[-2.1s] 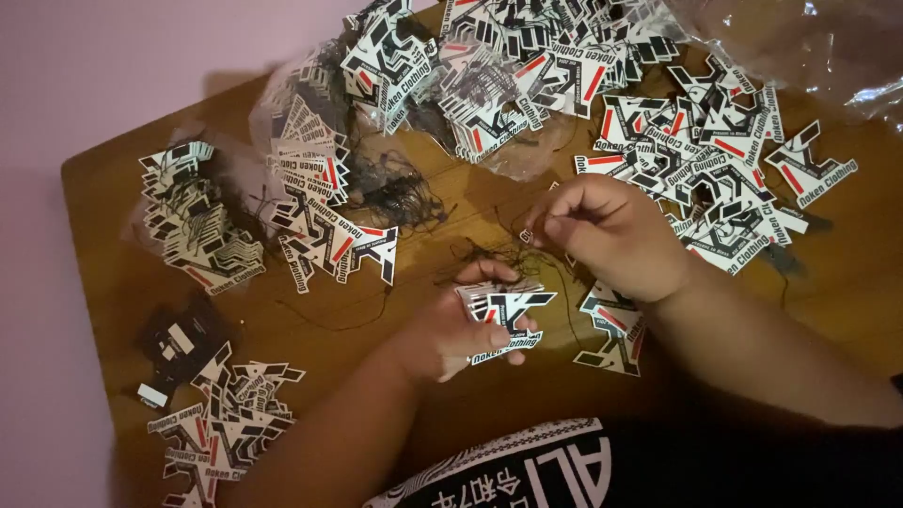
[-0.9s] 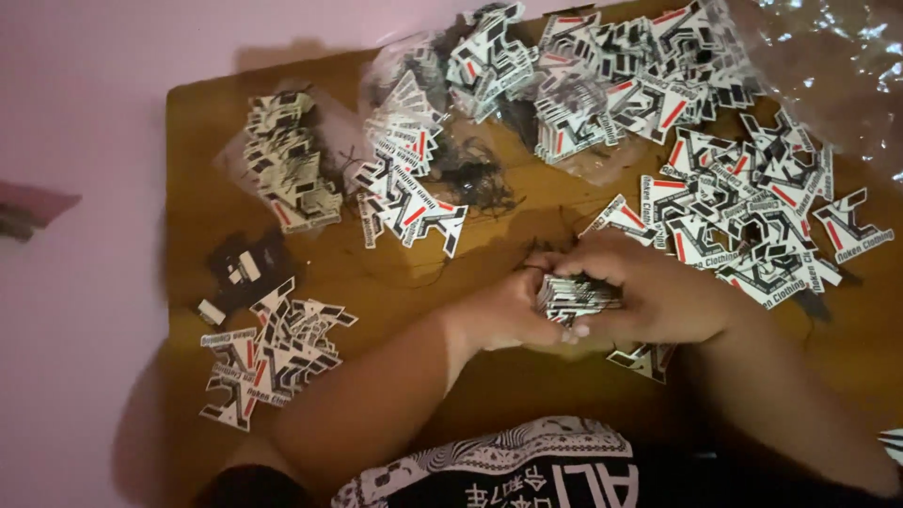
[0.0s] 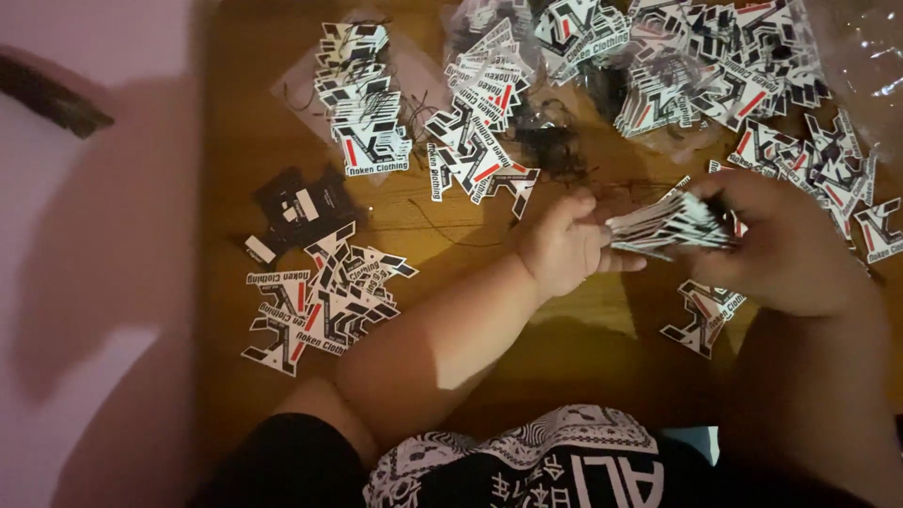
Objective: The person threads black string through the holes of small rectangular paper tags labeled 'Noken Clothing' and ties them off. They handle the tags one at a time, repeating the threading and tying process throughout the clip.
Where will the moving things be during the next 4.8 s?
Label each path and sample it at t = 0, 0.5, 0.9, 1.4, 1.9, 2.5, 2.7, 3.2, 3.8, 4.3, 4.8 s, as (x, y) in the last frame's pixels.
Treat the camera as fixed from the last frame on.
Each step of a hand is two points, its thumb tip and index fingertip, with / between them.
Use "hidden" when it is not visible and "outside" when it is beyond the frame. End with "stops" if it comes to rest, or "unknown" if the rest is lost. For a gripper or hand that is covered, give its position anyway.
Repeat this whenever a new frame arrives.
stack of Noken Clothing tags: (670, 226) (400, 169) (387, 169) (385, 177) hidden hidden hidden hidden (390, 148) stops
Noken Clothing paper tag: (697, 221) (697, 221) (697, 221) (697, 221) (697, 221) (697, 221) (697, 221) (697, 221) (697, 221) (697, 221) (693, 240)
left hand: (593, 202)/(631, 200) (623, 186)/(652, 203) (609, 204)/(628, 227) (640, 207)/(647, 238) (644, 214)/(643, 234) (636, 204)/(639, 234) (619, 202)/(625, 211) (611, 198)/(617, 207) (621, 210)/(643, 229) (582, 211)/(625, 205) (590, 210)/(633, 203)
right hand: (687, 261)/(694, 196) (406, 204)/(400, 151) (393, 193)/(380, 139) (394, 189)/(378, 113) (387, 219)/(344, 191) (394, 194)/(339, 157) (384, 187)/(340, 146) (380, 180)/(331, 130) (485, 235)/(456, 237) (681, 250)/(713, 217) (692, 250)/(698, 223)

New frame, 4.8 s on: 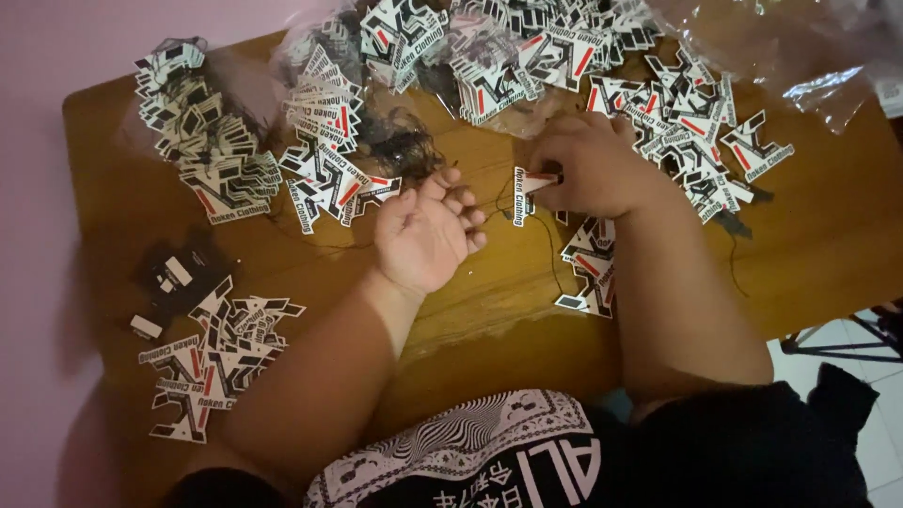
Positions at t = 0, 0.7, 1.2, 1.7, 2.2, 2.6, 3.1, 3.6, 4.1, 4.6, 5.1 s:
Noken Clothing paper tag: (533, 193) (527, 189) (528, 189) (524, 187) (519, 183) (525, 144) (486, 223) (488, 233) (485, 240) (480, 241) (477, 231)
left hand: (408, 195)/(452, 176) (441, 208)/(440, 197) (479, 223)/(479, 221) (496, 247)/(493, 211) (494, 252)/(493, 223) (498, 245)/(496, 224) (485, 221)/(485, 210) (482, 219)/(484, 223) (489, 227)/(488, 233) (484, 221)/(481, 227) (480, 208)/(481, 219)
right hand: (534, 203)/(534, 175) (578, 167)/(549, 169) (553, 211)/(543, 169) (550, 198)/(554, 175) (545, 183)/(549, 181) (549, 144)/(548, 140) (492, 192)/(487, 190) (496, 204)/(489, 206) (495, 191)/(493, 190) (493, 189)/(509, 190) (486, 210)/(480, 201)

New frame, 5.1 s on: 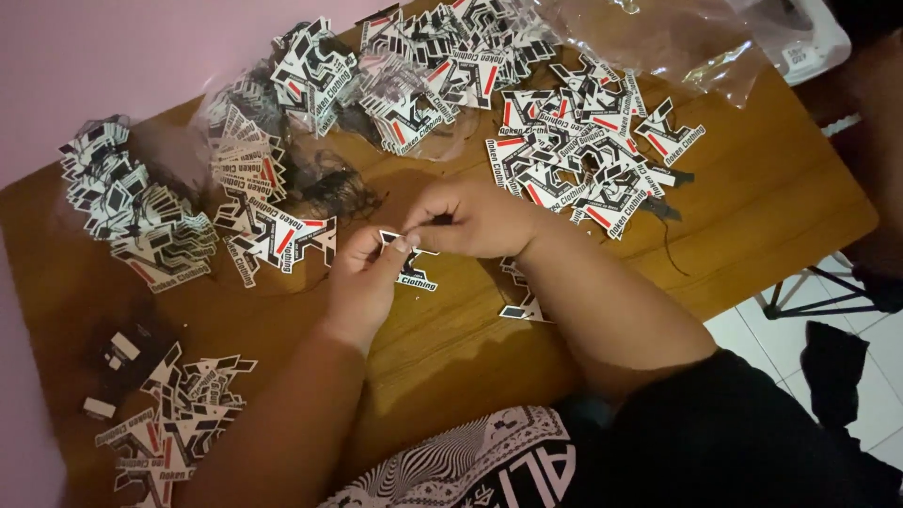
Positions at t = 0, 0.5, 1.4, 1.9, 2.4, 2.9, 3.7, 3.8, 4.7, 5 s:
Noken Clothing paper tag: (408, 261) (408, 261) (410, 251) (412, 252) (419, 255) (413, 263) (369, 241) (367, 241) (396, 256) (419, 256)
Noken Clothing paper tag: (519, 263) (519, 263) (519, 263) (519, 263) (519, 263) (519, 263) (519, 263) (519, 263) (402, 244) (416, 247)
left hand: (405, 239)/(408, 249) (402, 241)/(403, 254) (394, 241)/(409, 236) (401, 250)/(409, 231) (406, 245)/(411, 235) (400, 254)/(404, 252) (334, 229)/(352, 211) (332, 228)/(353, 207) (438, 284)/(411, 216) (430, 265)/(418, 210)
right hand: (407, 241)/(401, 233) (433, 166)/(430, 168) (400, 239)/(407, 230) (403, 255)/(408, 226) (447, 163)/(457, 168) (442, 208)/(445, 205) (478, 236)/(497, 222) (482, 242)/(503, 227) (399, 216)/(407, 226) (407, 212)/(410, 217)

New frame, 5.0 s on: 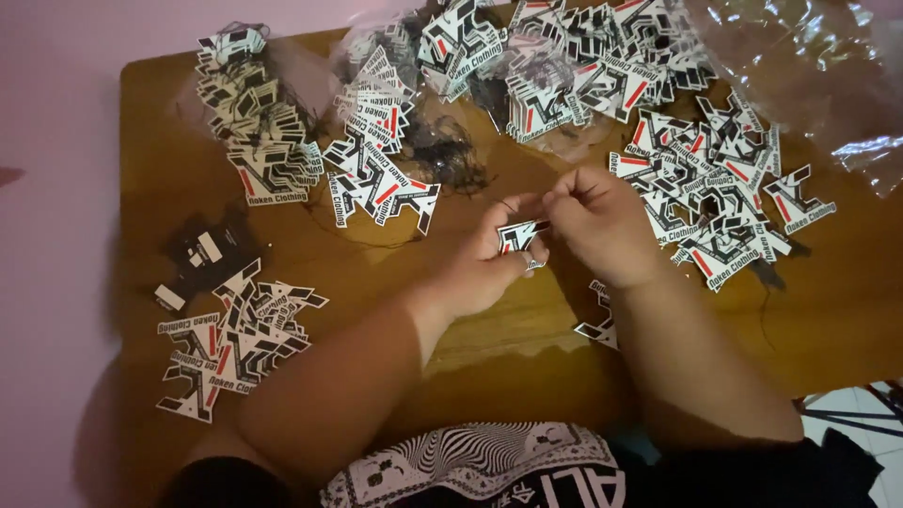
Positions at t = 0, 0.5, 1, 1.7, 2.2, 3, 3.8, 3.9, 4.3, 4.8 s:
Noken Clothing paper tag: (521, 237) (523, 257) (485, 217) (499, 225) (522, 249) (519, 248) (530, 295) (525, 294) (527, 273) (530, 251)
Noken Clothing paper tag: (598, 325) (598, 325) (598, 325) (589, 304) (560, 274) (557, 277) (561, 301) (575, 301) (569, 281) (584, 321)
left hand: (529, 258)/(533, 202) (522, 261)/(524, 195) (448, 190)/(484, 176) (470, 193)/(500, 187) (540, 276)/(537, 224) (520, 230)/(530, 208) (530, 296)/(559, 248) (529, 300)/(563, 251) (542, 284)/(565, 243) (537, 262)/(542, 208)
right hand: (533, 200)/(533, 206) (608, 154)/(622, 142) (550, 243)/(545, 228) (553, 249)/(555, 252) (621, 216)/(613, 207) (711, 235)/(706, 236) (678, 210)/(671, 215) (688, 210)/(684, 216) (687, 206)/(676, 210) (741, 280)/(734, 283)

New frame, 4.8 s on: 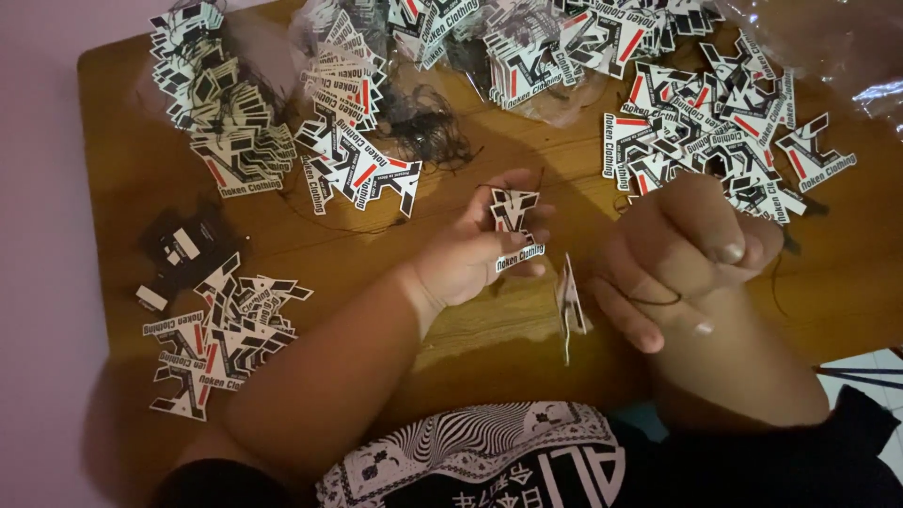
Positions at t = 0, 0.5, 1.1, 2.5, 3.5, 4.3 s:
Noken Clothing paper tag: (570, 306) (509, 266) (491, 239) (501, 223) (487, 202) (490, 203)
left hand: (523, 241)/(527, 181) (517, 278)/(541, 233) (478, 240)/(521, 195) (501, 228)/(509, 167) (466, 180)/(481, 146) (463, 171)/(479, 162)
right hand: (740, 260)/(731, 264) (710, 169)/(687, 186) (690, 132)/(676, 146) (526, 206)/(520, 196) (501, 256)/(510, 128) (644, 180)/(675, 139)

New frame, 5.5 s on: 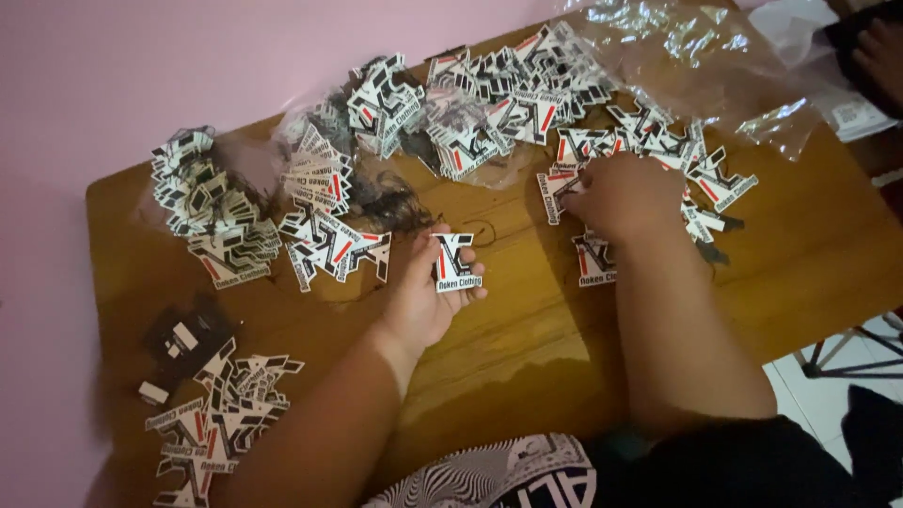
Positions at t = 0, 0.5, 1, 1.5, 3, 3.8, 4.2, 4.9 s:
Noken Clothing paper tag: (560, 193) (557, 190) (507, 221) (478, 283) (470, 285) (448, 270) (444, 263) (448, 270)
Noken Clothing paper tag: hidden hidden hidden hidden hidden (562, 190) (565, 198) (496, 255)
left hand: (437, 241)/(447, 232) (435, 240)/(445, 231) (446, 259)/(438, 232) (485, 293)/(457, 230) (451, 271)/(482, 251) (434, 241)/(440, 235) (420, 255)/(443, 227) (452, 269)/(454, 232)
right hand: (577, 199)/(586, 190) (577, 156)/(577, 158) (559, 170)/(560, 178) (511, 214)/(507, 223) (507, 192)/(512, 193) (570, 206)/(556, 166) (582, 207)/(565, 183) (497, 245)/(485, 232)

